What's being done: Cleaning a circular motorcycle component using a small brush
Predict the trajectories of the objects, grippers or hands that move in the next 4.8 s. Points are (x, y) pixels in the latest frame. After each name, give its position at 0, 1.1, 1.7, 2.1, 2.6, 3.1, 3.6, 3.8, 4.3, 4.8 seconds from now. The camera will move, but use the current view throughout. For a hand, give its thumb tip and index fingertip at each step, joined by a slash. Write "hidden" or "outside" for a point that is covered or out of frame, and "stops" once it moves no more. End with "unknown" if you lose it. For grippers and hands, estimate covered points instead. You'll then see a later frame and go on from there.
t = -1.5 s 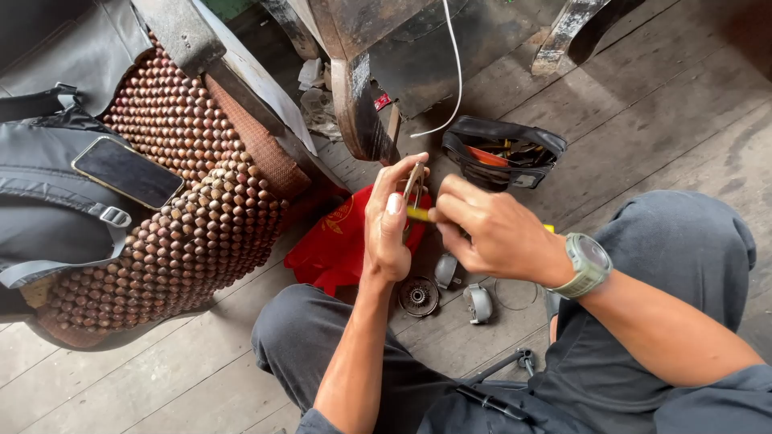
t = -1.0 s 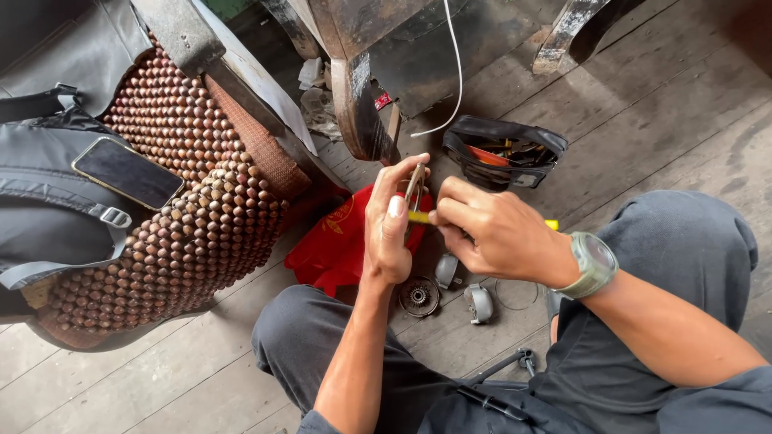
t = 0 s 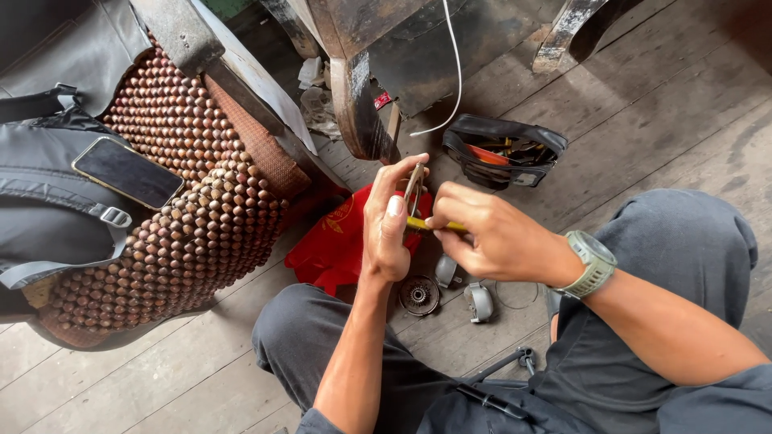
small yellow-handled brush: (470, 228) (481, 213) (479, 216) (482, 212) (488, 203) (482, 212) (482, 218) (484, 218) (489, 213) (491, 203)
left hand: (397, 202)/(424, 154) (397, 201)/(422, 153) (397, 200)/(419, 153) (399, 200)/(419, 148) (402, 201)/(412, 146) (399, 198)/(410, 145) (404, 190)/(419, 150) (398, 185)/(423, 156) (388, 182)/(410, 144) (404, 192)/(425, 152)
right hand: (438, 232)/(441, 230) (449, 218)/(449, 221) (442, 220)/(449, 224) (441, 217)/(452, 218) (447, 203)/(455, 211) (439, 213)/(450, 220) (447, 225)/(454, 225) (452, 227)/(454, 226) (459, 222)/(454, 222) (456, 212)/(458, 213)

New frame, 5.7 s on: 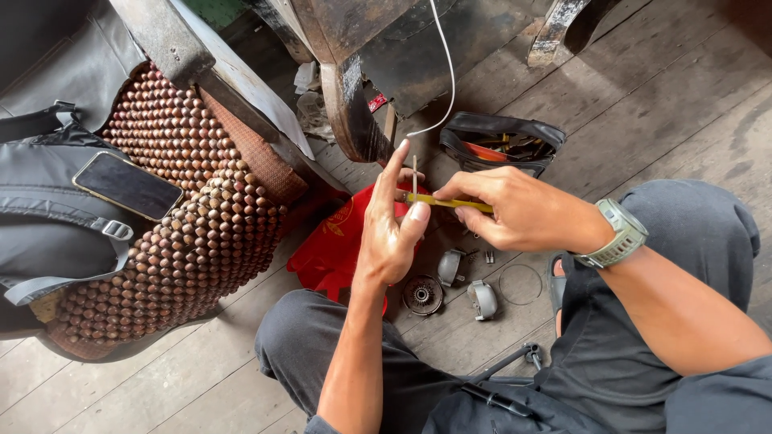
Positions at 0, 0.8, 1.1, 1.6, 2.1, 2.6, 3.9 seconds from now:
brown ring-shaped clutch plate: (415, 190) (410, 196) (406, 198) (403, 196) (404, 199) (402, 197) (410, 208)
left hand: (422, 210)/(403, 145) (395, 195)/(392, 154) (394, 192)/(390, 154) (391, 194)/(391, 154) (389, 192)/(386, 155) (389, 192)/(387, 152) (389, 180)/(415, 172)
right hand: (458, 208)/(441, 206) (454, 209)/(444, 211) (455, 203)/(441, 204) (448, 214)/(437, 215) (450, 208)/(438, 205) (449, 209)/(437, 206) (459, 216)/(455, 218)

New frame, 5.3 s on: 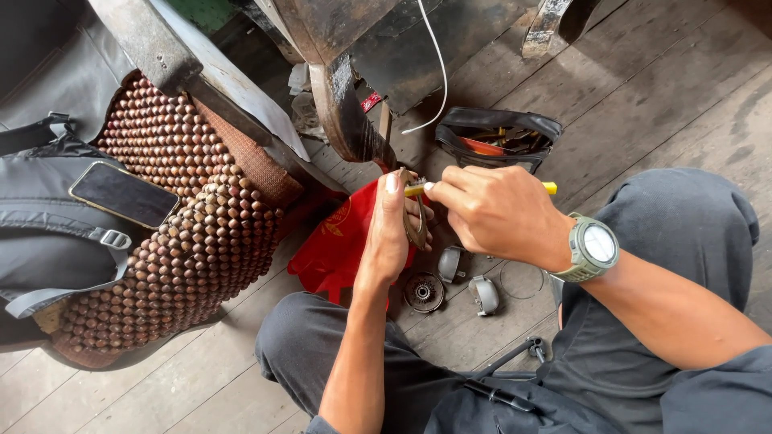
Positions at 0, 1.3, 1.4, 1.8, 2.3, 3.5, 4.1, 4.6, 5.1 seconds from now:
brown ring-shaped clutch plate: (411, 209) (419, 205) (418, 206) (422, 209) (425, 208) (434, 233) stops
small yellow-handled brush: (479, 189) (491, 150) (505, 139) (487, 155) (501, 141) (477, 179) (474, 182) (494, 161) (477, 189)
left hand: (389, 178)/(414, 176) (370, 179)/(426, 182) (368, 180)/(427, 184) (372, 180)/(430, 183) (376, 179)/(435, 184) (388, 201)/(444, 216) (387, 200)/(459, 212) (382, 205)/(458, 209) (382, 199)/(453, 205)
right hand: (452, 203)/(450, 203) (455, 180)/(457, 177) (465, 165)/(468, 165) (455, 187)/(455, 184) (465, 170)/(466, 167) (456, 210)/(450, 208) (453, 214)/(447, 210) (460, 187)/(464, 183) (438, 211)/(432, 191)

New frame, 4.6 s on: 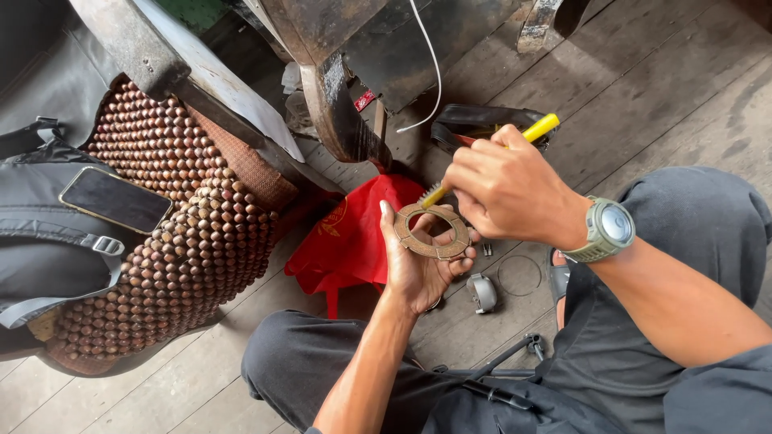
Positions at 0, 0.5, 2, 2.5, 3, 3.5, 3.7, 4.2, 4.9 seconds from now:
brown ring-shaped clutch plate: (432, 231) (434, 235) (410, 202) (415, 212) (418, 217) (419, 217) (417, 216) (409, 205) (410, 200)
small yellow-handled brush: (489, 162) (472, 189) (468, 211) (464, 211) (466, 213) (462, 222) (460, 219) (469, 196) (465, 192)
left hand: (377, 206)/(453, 210) (376, 201)/(448, 205) (443, 246)/(386, 159) (445, 262)/(402, 167) (445, 267)/(405, 169) (448, 275)/(405, 170) (446, 269)/(400, 169) (442, 248)/(393, 171) (443, 235)/(388, 175)
right hand: (455, 188)/(459, 184) (434, 213)/(427, 192) (446, 219)/(442, 213) (434, 220)/(444, 224) (437, 220)/(453, 229) (435, 231)/(453, 237) (441, 226)/(457, 234) (445, 194)/(452, 214) (444, 201)/(453, 210)

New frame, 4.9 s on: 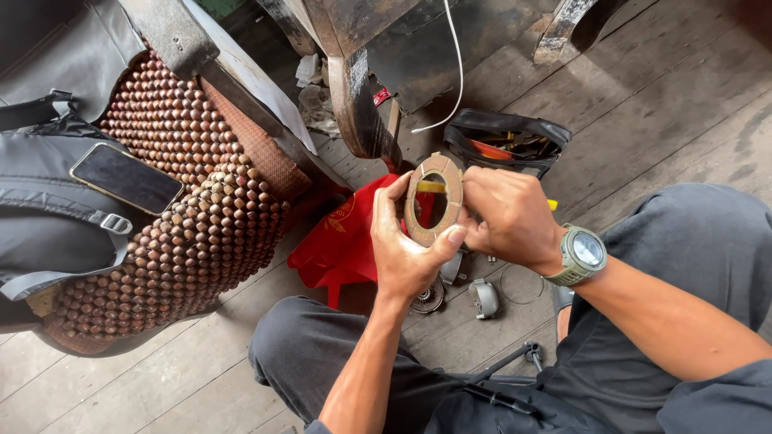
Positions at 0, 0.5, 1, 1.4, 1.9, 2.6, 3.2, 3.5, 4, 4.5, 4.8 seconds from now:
brown ring-shaped clutch plate: (433, 199) (433, 199) (432, 200) (430, 201) (430, 204) (438, 216) (439, 219) (438, 217) (442, 217) (446, 225) (447, 229)
small yellow-handled brush: (486, 195) (487, 197) (486, 198) (473, 211) (473, 211) (483, 219) (489, 209) (488, 218) (488, 225) (489, 232) (489, 223)
left hand: (466, 235)/(412, 173) (465, 232)/(410, 176) (463, 229)/(410, 177) (463, 231)/(409, 177) (464, 241)/(408, 174) (467, 275)/(416, 169) (465, 281)/(422, 171) (465, 279)/(423, 170) (468, 282)/(427, 169) (468, 294)/(432, 173) (469, 299)/(433, 176)
right hand: (464, 203)/(473, 213) (462, 205)/(473, 217) (461, 201)/(471, 216) (447, 217)/(456, 225) (455, 218)/(466, 228) (460, 227)/(466, 237) (466, 210)/(474, 227) (460, 223)/(471, 236) (455, 230)/(478, 242) (462, 241)/(480, 246) (455, 228)/(478, 240)

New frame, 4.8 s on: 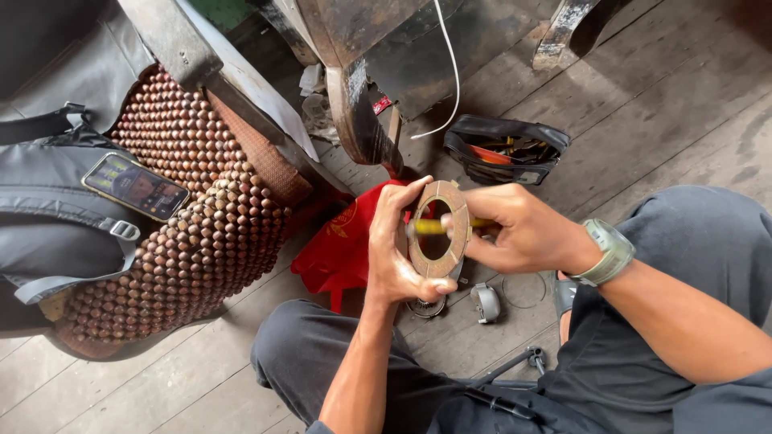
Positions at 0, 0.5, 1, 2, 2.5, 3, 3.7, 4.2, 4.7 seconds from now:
brown ring-shaped clutch plate: (438, 229) (436, 226) (434, 224) (433, 217) (431, 214) (434, 208) stops
small yellow-handled brush: (479, 223) (477, 217) (477, 214) (478, 214) (476, 218) (486, 201) (481, 203) (473, 209) (478, 208)
left hand: (459, 297)/(424, 178) (459, 295)/(423, 174) (459, 291)/(422, 175) (459, 277)/(419, 171) (457, 266)/(415, 171) (460, 257)/(414, 169) (456, 235)/(409, 172) (453, 231)/(408, 177) (460, 233)/(406, 167)
right hand: (446, 228)/(468, 240) (450, 223)/(471, 234) (454, 218)/(467, 230) (452, 218)/(466, 233) (453, 222)/(469, 234) (462, 204)/(478, 218) (459, 204)/(466, 215) (451, 213)/(462, 220) (449, 214)/(464, 222)

